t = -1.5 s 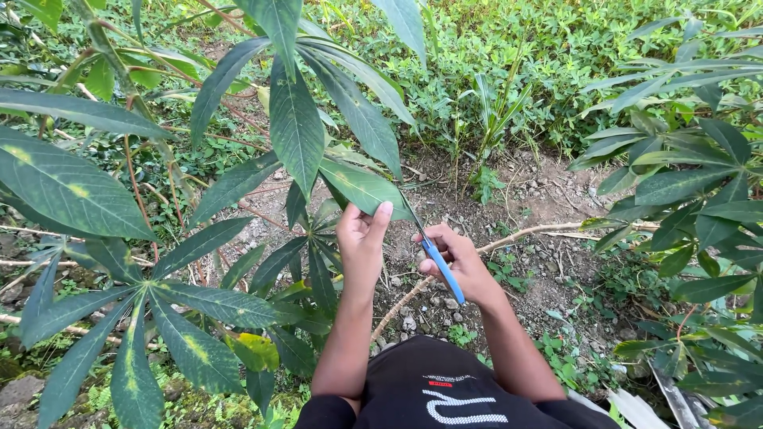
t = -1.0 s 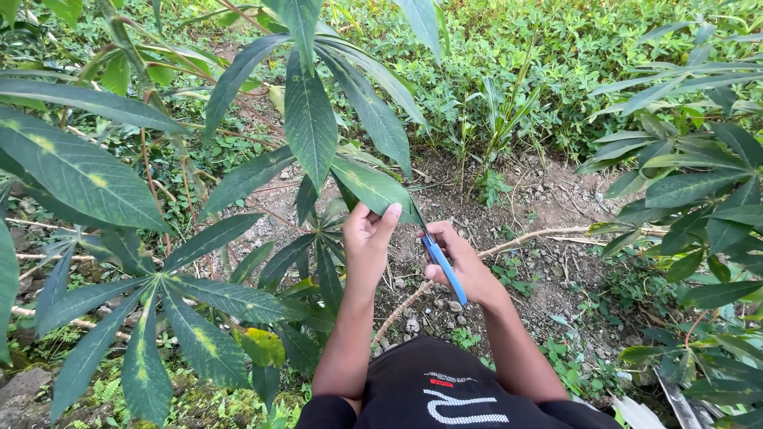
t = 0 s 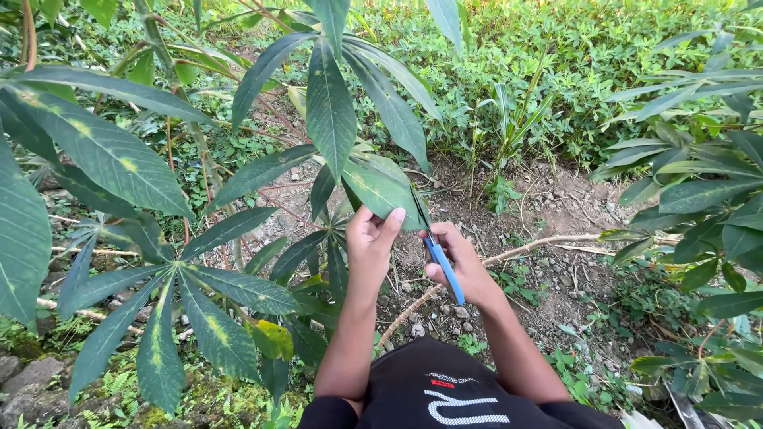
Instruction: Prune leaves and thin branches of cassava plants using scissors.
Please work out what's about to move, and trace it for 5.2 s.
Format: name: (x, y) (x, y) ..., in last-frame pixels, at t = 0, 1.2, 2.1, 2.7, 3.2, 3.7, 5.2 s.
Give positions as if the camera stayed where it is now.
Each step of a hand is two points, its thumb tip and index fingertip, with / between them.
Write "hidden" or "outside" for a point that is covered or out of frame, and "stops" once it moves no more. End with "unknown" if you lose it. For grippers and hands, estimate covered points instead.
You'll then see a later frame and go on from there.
blue-handled scissors: (436, 250) (438, 254) (440, 259) (438, 259) (442, 265) stops
left hand: (399, 214)/(397, 204) (401, 216)/(400, 204) (402, 219)/(401, 209) (400, 221)/(399, 210) (400, 223)/(398, 211) (399, 224)/(397, 215) (403, 228)/(401, 219)
right hand: (421, 272)/(424, 235) (423, 272)/(427, 241) (427, 282)/(423, 244) (427, 280)/(423, 247) (434, 293)/(423, 249) (426, 288)/(420, 249) (428, 292)/(420, 249)

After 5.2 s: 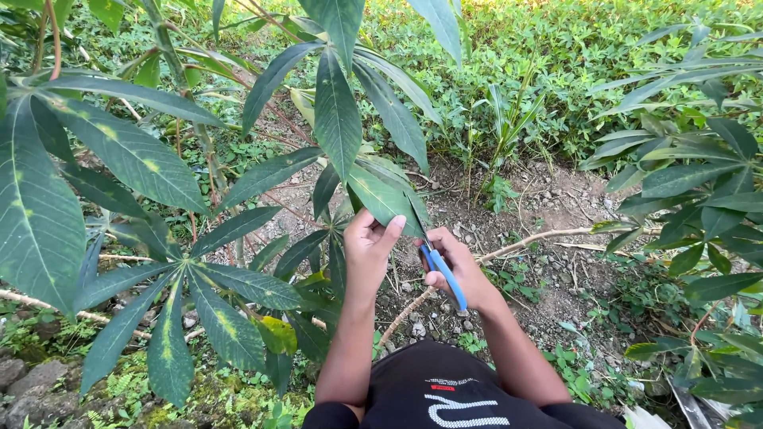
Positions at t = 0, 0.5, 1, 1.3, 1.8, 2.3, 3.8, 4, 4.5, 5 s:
blue-handled scissors: (435, 256) (436, 252) (436, 255) (436, 253) (443, 249) (442, 247) (448, 244) (448, 245) stops
left hand: (400, 221)/(399, 212) (399, 220)/(397, 210) (399, 218)/(396, 211) (401, 218)/(399, 210) (401, 217)/(398, 210) (401, 213)/(398, 202) stops

